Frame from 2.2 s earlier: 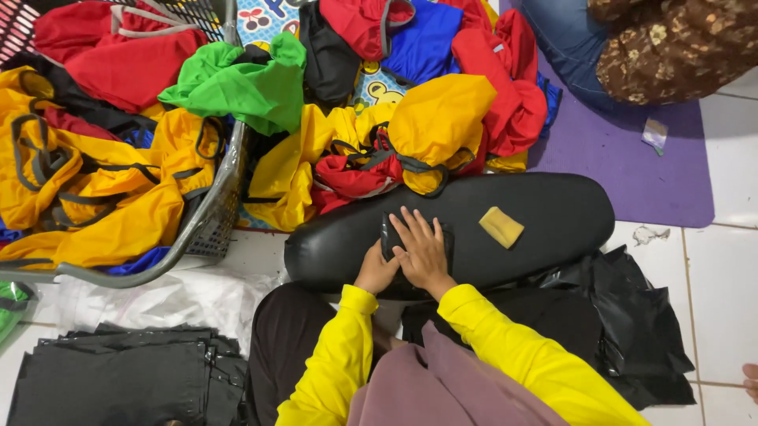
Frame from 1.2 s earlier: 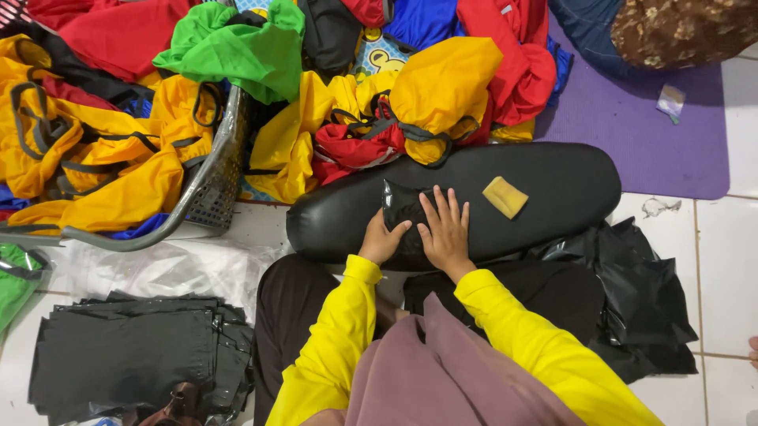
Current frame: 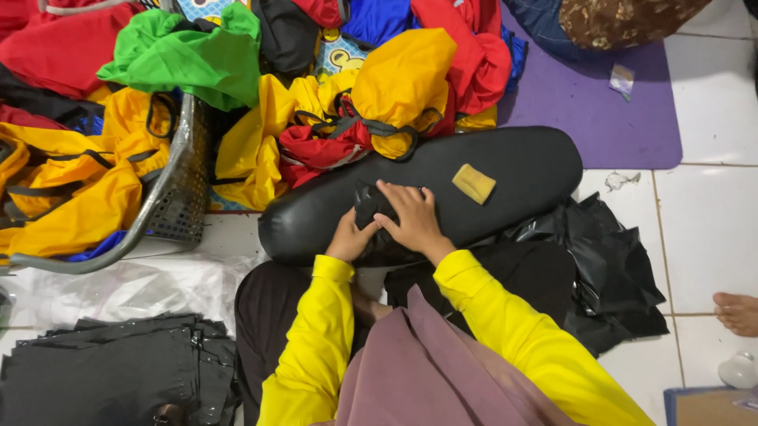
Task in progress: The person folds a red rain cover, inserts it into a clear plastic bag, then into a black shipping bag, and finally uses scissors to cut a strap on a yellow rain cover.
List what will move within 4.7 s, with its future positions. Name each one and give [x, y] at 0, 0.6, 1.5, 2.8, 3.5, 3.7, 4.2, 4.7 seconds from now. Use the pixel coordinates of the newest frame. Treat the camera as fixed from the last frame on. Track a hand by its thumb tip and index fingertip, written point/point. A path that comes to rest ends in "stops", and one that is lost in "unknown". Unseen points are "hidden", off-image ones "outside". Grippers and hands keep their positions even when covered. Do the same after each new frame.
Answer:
filled black shipping bag: [386, 218] [529, 234] [618, 250] stops
yellow rain cover with gray trim: [400, 85] [400, 85] [402, 95] [387, 206] [381, 235] [371, 243] [411, 226] [422, 230]
small yellow sponge: [474, 183] [474, 183] [474, 183] [474, 183] [474, 183] [474, 183] [474, 183] [497, 182]
left hand: [383, 219]/[378, 207] [404, 231]/[403, 204] [371, 206]/[371, 190] [402, 252]/[369, 255] [354, 245]/[365, 231] [391, 281]/[381, 230] [312, 241]/[308, 222] [268, 274]/[255, 253]
right hand: [376, 217]/[379, 183] [557, 228]/[565, 230] [404, 152]/[402, 148] [498, 205]/[483, 195] [456, 214]/[454, 190] [444, 218]/[436, 193] [510, 207]/[507, 194] [581, 248]/[581, 235]

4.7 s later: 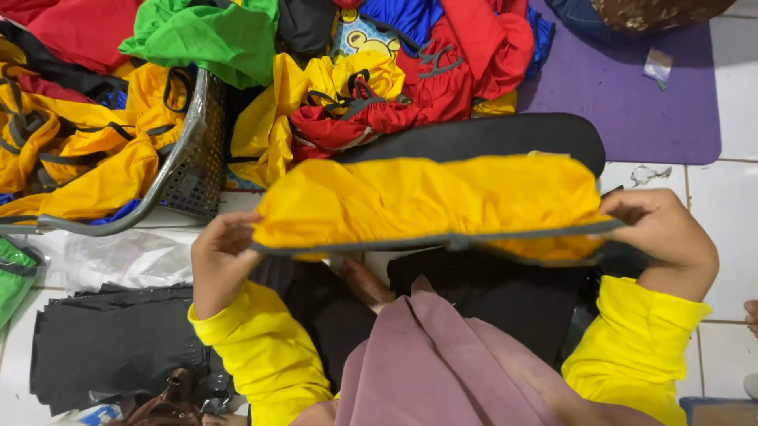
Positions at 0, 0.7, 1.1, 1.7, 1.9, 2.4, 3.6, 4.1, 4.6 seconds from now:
yellow rain cover with gray trim: [429, 206] [409, 212] [415, 207] [416, 207] [419, 205] [410, 205] [437, 175] [430, 184] [395, 212]
small yellow sponge: [513, 162] [547, 161] [549, 169] stops
left hand: [270, 238]/[259, 216] [316, 187]/[304, 174] [310, 182]/[292, 173] [308, 198]/[299, 182] [314, 197]/[300, 182] [305, 190]/[301, 171] [333, 192]/[335, 178] [338, 189]/[341, 177] [335, 195]/[339, 185]
right hand: [596, 232]/[597, 218] [568, 144]/[576, 136] [508, 234]/[509, 237] [504, 233]/[510, 231] [552, 201]/[544, 205] [488, 169]/[492, 170] [571, 243]/[583, 221] [536, 327]/[536, 306] [444, 331]/[437, 311]

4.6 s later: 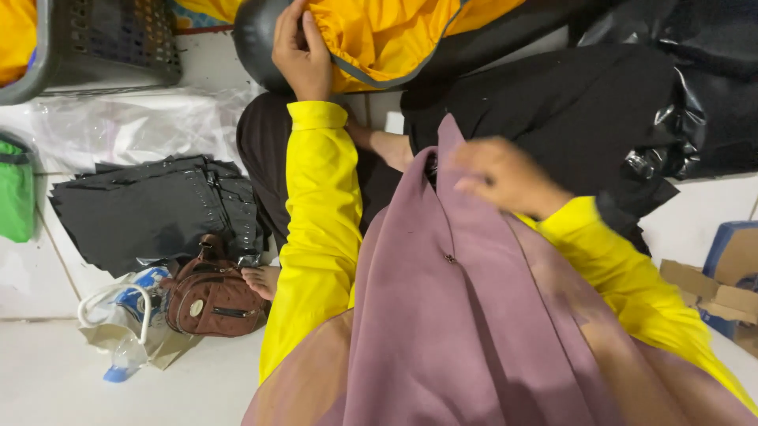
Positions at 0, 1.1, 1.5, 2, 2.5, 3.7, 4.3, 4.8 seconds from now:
yellow rain cover with gray trim: [391, 33] outside outside outside [398, 5] [445, 106] [424, 92] [415, 97]
black-handled scissors: hidden [599, 93] [573, 116] [544, 141] [543, 143] [501, 167] [527, 167] [509, 159]
left hand: [303, 16]/outside [295, 17]/outside [384, 25]/[382, 13] [437, 51]/[442, 24] [365, 26]/[380, 12] [444, 113]/[390, 31] [459, 127]/[399, 38] [461, 136]/[427, 72]
right hand: [459, 185]/[450, 163] [612, 91]/[623, 84] [574, 83]/[561, 93] [535, 150]/[545, 130] [546, 169]/[555, 136] [480, 181]/[509, 140] [487, 175]/[536, 128] [474, 180]/[486, 124]

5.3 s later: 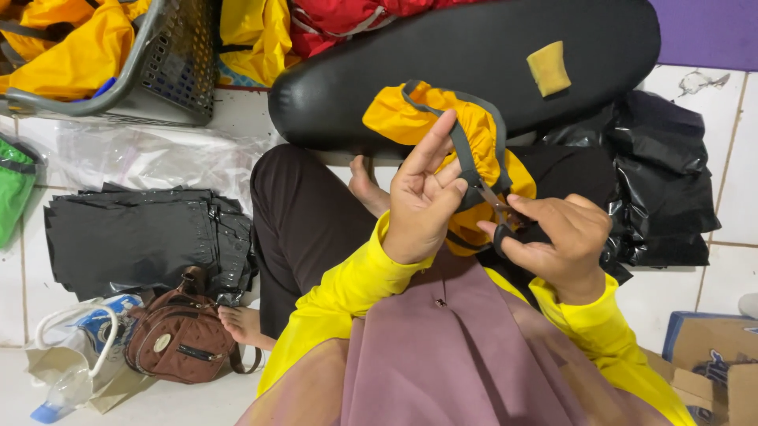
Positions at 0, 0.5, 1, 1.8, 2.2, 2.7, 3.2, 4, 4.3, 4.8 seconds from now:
yellow rain cover with gray trim: [462, 148] [459, 150] [469, 156] [461, 163] [454, 157] [463, 160] [459, 162] [470, 170] [474, 171] [471, 181]
black-handled scissors: [502, 218] [507, 223] [507, 224] [516, 237] [516, 238] [517, 241] [522, 250] [519, 245] [552, 263] [512, 251]
left hand: [467, 183]/[446, 113] [474, 189]/[453, 118] [479, 195]/[456, 125] [482, 215]/[463, 145] [492, 225]/[472, 154] [492, 224]/[476, 158] [484, 227]/[467, 160] [490, 228]/[476, 161] [480, 227]/[456, 156] [478, 225]/[454, 142]
right hand: [488, 216]/[512, 198] [501, 225]/[521, 211] [510, 235]/[523, 211] [502, 240]/[535, 226] [517, 236]/[537, 228] [502, 245]/[536, 237] [497, 260]/[545, 246] [512, 243]/[540, 238] [508, 263]/[561, 235] [495, 248]/[527, 235]

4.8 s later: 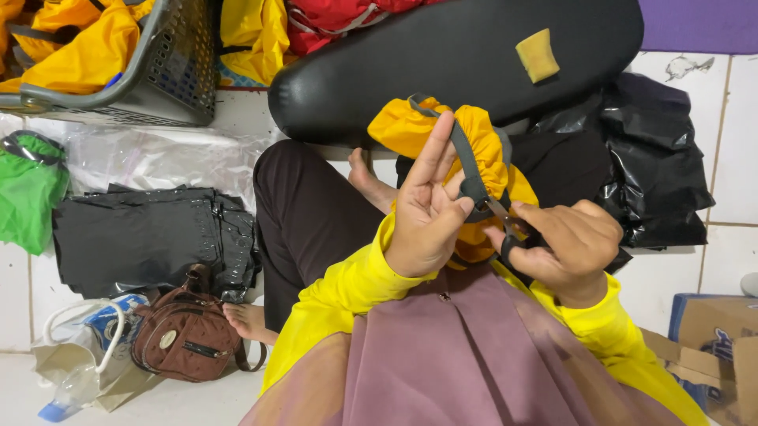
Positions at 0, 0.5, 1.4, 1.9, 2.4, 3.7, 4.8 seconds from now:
yellow rain cover with gray trim: [464, 154] [452, 150] [449, 152] [437, 149] [433, 153] [513, 220] [488, 170]
black-handled scissors: [507, 225] [508, 223] [506, 225] [506, 229] [506, 226] [579, 277] [567, 253]
left hand: [472, 197]/[447, 122] [473, 198]/[439, 124] [480, 208]/[441, 128] [484, 217]/[437, 141] [484, 214]/[440, 138] [508, 298]/[545, 284] [525, 227]/[553, 219]
right hand: [491, 222]/[521, 209] [498, 221]/[528, 209] [516, 225]/[519, 209] [506, 227]/[520, 213] [516, 225]/[519, 210] [541, 283]/[569, 240] [536, 241]/[564, 216]

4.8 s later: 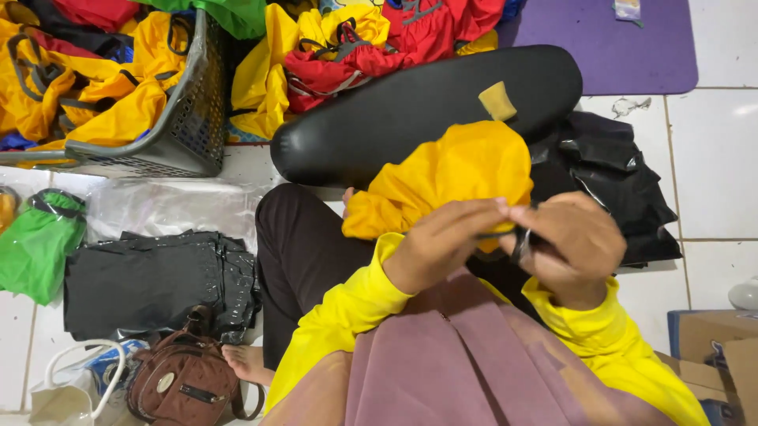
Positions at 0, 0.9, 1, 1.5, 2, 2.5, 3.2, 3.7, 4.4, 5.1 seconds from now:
yellow rain cover with gray trim: [450, 180] [439, 184] [440, 179] [505, 162] [487, 194] [454, 189] [464, 198] [452, 181] [428, 167] [432, 168]
black-handled scissors: [522, 241] [520, 217] [515, 204] [654, 188] [563, 232] [520, 214] [549, 176] [535, 166] [510, 195] [496, 211]
left hand: [488, 226]/[506, 213] [470, 224]/[478, 209] [455, 211]/[463, 202] [392, 184]/[403, 186] [489, 258]/[499, 244] [466, 219]/[484, 234] [465, 210]/[429, 183] [458, 204]/[404, 180] [458, 189]/[418, 184] [462, 210]/[461, 199]
right hand: [496, 234]/[515, 211] [497, 206]/[514, 187] [504, 185]/[514, 174] [594, 199]/[620, 169] [521, 257]/[532, 221] [493, 224]/[500, 195] [501, 194]/[523, 167] [500, 181]/[510, 163] [470, 214]/[490, 177] [462, 233]/[479, 183]

